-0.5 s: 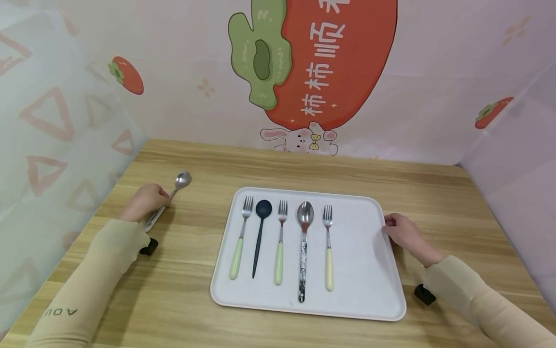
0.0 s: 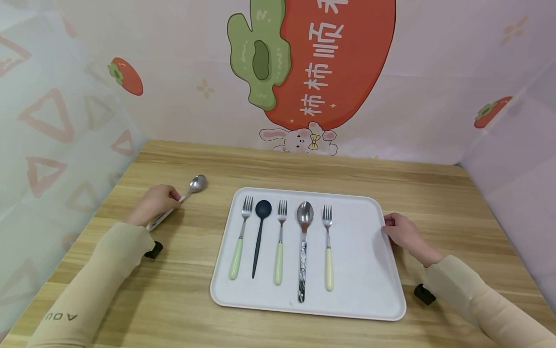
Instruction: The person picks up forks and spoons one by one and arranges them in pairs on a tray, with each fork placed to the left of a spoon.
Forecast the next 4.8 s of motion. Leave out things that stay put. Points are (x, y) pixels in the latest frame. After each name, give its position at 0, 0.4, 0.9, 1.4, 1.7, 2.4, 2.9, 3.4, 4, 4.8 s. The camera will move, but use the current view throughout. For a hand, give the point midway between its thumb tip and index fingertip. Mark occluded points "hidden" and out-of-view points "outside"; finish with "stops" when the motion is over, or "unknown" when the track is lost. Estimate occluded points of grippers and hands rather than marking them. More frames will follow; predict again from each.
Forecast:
metal spoon with white patterned handle: (179, 202) (192, 200) (204, 200) (218, 204) (228, 206) (253, 214) (268, 219) (289, 225) (308, 237) (332, 242)
left hand: (174, 205) (186, 202) (198, 204) (214, 208) (223, 210) (243, 218) (261, 223) (280, 229) (303, 240) (328, 247)

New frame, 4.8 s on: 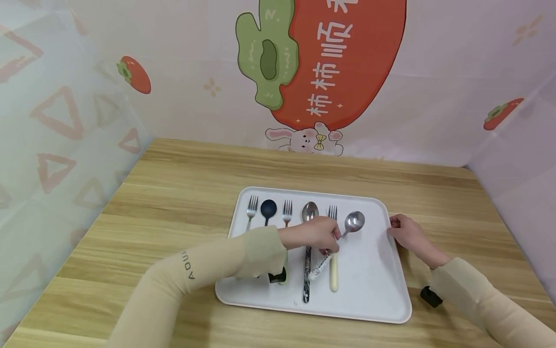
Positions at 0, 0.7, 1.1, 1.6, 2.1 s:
metal spoon with white patterned handle: (338, 243) (352, 248) stops
left hand: (333, 248) (351, 248) (355, 253) (353, 250) (352, 245)

